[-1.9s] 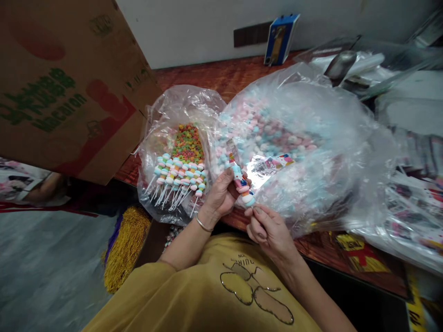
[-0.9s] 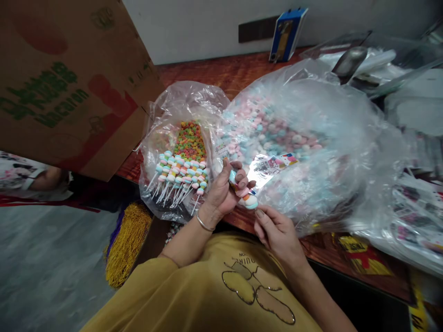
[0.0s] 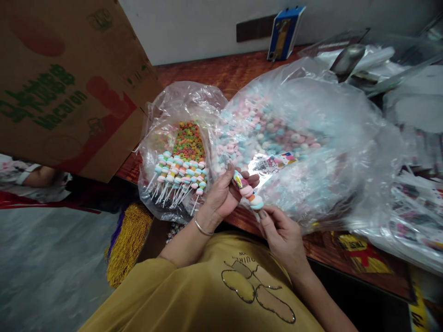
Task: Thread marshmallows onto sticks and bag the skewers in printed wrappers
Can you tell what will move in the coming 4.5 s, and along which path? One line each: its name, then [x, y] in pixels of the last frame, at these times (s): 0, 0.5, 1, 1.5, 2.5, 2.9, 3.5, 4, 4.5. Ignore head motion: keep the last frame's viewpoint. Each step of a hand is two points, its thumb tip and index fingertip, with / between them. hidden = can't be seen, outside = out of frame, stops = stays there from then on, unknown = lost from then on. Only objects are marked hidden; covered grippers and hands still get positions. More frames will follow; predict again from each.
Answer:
pastel marshmallow skewer: [248, 192] [248, 194] [246, 192] [249, 194] [255, 187] [256, 189] [260, 194] [259, 190] [250, 188]
clear printed candy wrapper: [237, 179] [237, 181] [238, 181] [241, 181] [249, 167] [258, 171] [266, 178] [267, 175] [241, 175]
left hand: [234, 161]/[239, 171] [235, 162]/[239, 172] [240, 162]/[241, 173] [244, 163]/[249, 175] [261, 185]/[263, 177] [261, 190]/[265, 187] [268, 195]/[272, 186] [264, 191]/[266, 181] [252, 174]/[250, 176]
right hand: [260, 213]/[254, 214] [257, 215]/[252, 211] [252, 212]/[249, 209] [254, 214]/[258, 191] [256, 209]/[259, 184] [268, 197]/[265, 187] [264, 195]/[266, 190] [262, 198]/[259, 196] [259, 209]/[258, 201]

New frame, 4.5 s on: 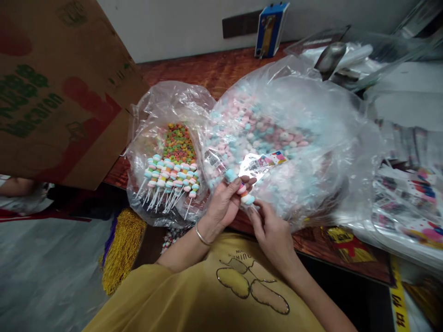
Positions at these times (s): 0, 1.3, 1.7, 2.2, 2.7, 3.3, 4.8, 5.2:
pastel marshmallow skewer: [242, 190] [234, 194] [235, 188] [241, 190] [243, 187] [253, 193] [256, 190] [254, 188]
clear printed candy wrapper: [232, 178] [227, 181] [228, 179] [231, 174] [237, 168] [257, 176] [262, 176] [262, 173]
left hand: [242, 177]/[241, 178] [224, 160]/[230, 168] [228, 163]/[237, 171] [240, 176]/[242, 179] [249, 185]/[252, 178] [256, 193]/[255, 198] [258, 191]/[260, 188] [260, 192]/[262, 191]
right hand: [251, 210]/[250, 202] [245, 215]/[238, 217] [247, 208]/[240, 207] [247, 210]/[243, 212] [253, 207]/[252, 214] [259, 198]/[256, 190] [269, 191]/[263, 187] [264, 194]/[256, 190]

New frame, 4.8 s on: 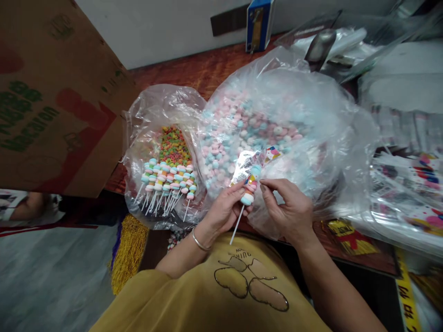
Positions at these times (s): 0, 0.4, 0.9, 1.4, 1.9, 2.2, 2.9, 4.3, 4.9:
pastel marshmallow skewer: [250, 188] [247, 186] [245, 187] [242, 186] [232, 186] [231, 185] [230, 186] [236, 187] [238, 184]
clear printed candy wrapper: [255, 173] [254, 171] [253, 172] [246, 171] [221, 177] [222, 175] [221, 174] [226, 172] [228, 168]
left hand: [250, 190]/[254, 186] [253, 190]/[256, 189] [252, 190]/[254, 188] [247, 186]/[250, 182] [229, 168]/[228, 172] [232, 171]/[232, 173] [230, 160]/[230, 168] [236, 163]/[242, 167] [233, 164]/[240, 165]
right hand: [263, 188]/[256, 184] [257, 192]/[250, 188] [252, 191]/[249, 196] [248, 192]/[245, 193] [251, 215]/[253, 203] [248, 214]/[243, 205] [241, 213]/[238, 209] [246, 209]/[242, 210] [251, 206]/[243, 211]

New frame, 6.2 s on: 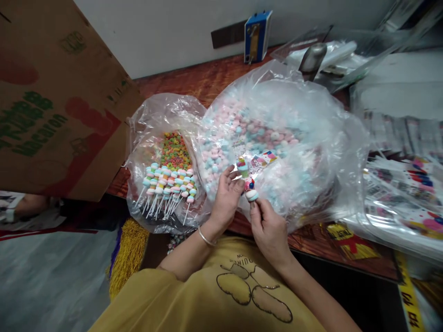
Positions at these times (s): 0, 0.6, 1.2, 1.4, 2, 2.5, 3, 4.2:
clear printed candy wrapper: [244, 170] [244, 169] [241, 175] [239, 176] [239, 180] [240, 176] [240, 176] [237, 174]
left hand: [246, 179]/[239, 172] [245, 191]/[246, 186] [243, 195]/[247, 197] [242, 195]/[245, 197] [245, 199]/[248, 204] [243, 197]/[245, 201] stops
right hand: [253, 204]/[248, 206] [251, 206]/[250, 197] [254, 201]/[250, 211] [257, 203]/[248, 211] [255, 206]/[253, 212] [254, 209]/[250, 207] [259, 202]/[252, 211] [255, 201]/[249, 208]

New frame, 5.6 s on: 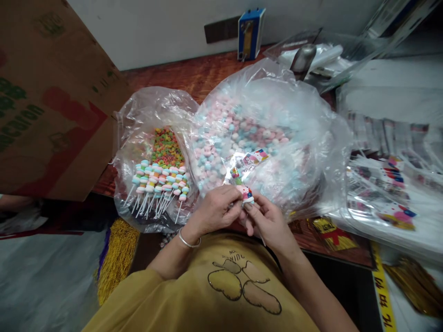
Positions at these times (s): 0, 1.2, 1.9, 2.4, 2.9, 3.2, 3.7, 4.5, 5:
pastel marshmallow skewer: [244, 191] [242, 185] [237, 176] [248, 172] [247, 173] [246, 174] [247, 175] [239, 179] [231, 185]
clear printed candy wrapper: [237, 180] [239, 174] [238, 163] [255, 162] [256, 163] [255, 165] [254, 163] [241, 169] [224, 173]
left hand: [240, 202]/[241, 207] [240, 192]/[241, 188] [241, 185]/[246, 177] [244, 180]/[247, 176] [246, 182]/[244, 170] [246, 181]/[245, 171] [247, 183]/[245, 172] [236, 176]/[242, 172] [235, 161]/[229, 164]
right hand: [243, 204]/[242, 205] [245, 194]/[248, 193] [240, 192]/[242, 185] [246, 184]/[246, 182] [247, 186]/[244, 187] [247, 188]/[242, 186] [251, 189]/[247, 178] [247, 188]/[243, 186] [236, 201]/[239, 193]

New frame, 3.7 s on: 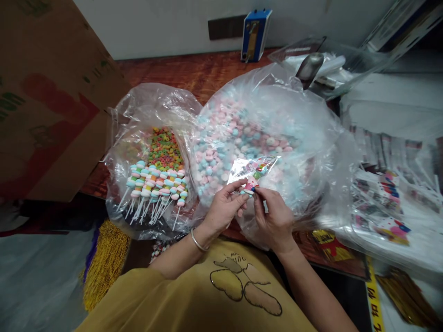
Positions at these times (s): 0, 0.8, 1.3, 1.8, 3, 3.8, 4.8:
pastel marshmallow skewer: [252, 184] [244, 189] [236, 195] [236, 197] [239, 194] [238, 183] [240, 184]
clear printed candy wrapper: [260, 173] [246, 178] [228, 182] [229, 184] [232, 186] [235, 176] [237, 177]
left hand: [252, 194]/[249, 180] [242, 186]/[246, 182] [242, 171]/[234, 173] [243, 174]/[238, 175] [245, 179]/[243, 188] [255, 184]/[251, 193] [239, 171]/[240, 169]
right hand: [255, 199]/[252, 188] [252, 198]/[247, 196] [240, 212]/[242, 203] [239, 202]/[247, 205] [244, 201]/[249, 204] [245, 207]/[243, 214] [246, 211]/[244, 217]

